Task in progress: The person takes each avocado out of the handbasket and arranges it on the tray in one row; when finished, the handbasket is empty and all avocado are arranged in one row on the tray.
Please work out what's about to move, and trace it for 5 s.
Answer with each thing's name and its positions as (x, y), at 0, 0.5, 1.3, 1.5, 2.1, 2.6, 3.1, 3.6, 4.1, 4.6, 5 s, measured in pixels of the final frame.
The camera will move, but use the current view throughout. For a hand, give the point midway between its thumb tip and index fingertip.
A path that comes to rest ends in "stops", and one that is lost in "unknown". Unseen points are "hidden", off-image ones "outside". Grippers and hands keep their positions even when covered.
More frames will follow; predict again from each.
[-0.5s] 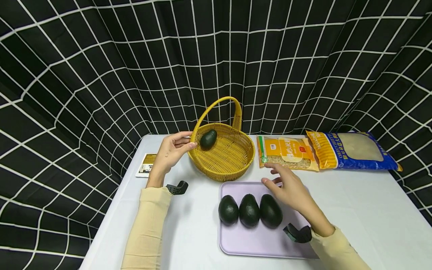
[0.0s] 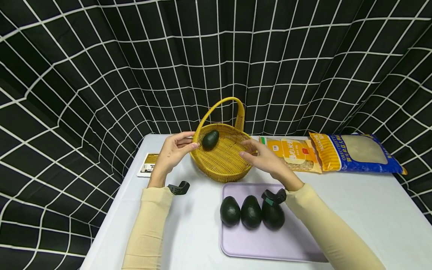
right hand: (244, 149) (228, 139) (224, 137) (220, 137) (217, 136) (216, 134) (213, 134) (211, 135) (211, 134) stops

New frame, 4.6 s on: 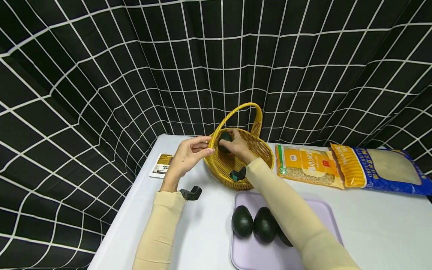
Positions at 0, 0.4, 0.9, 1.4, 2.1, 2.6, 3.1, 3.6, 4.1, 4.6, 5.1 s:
dark green avocado: (225, 143) (227, 143) (232, 147) (241, 155) (265, 165) (288, 178) (310, 206) (313, 225) (313, 230) stops
right hand: (228, 136) (230, 137) (235, 141) (245, 148) (269, 158) (293, 170) (316, 198) (317, 216) (315, 221) (319, 223) (323, 222)

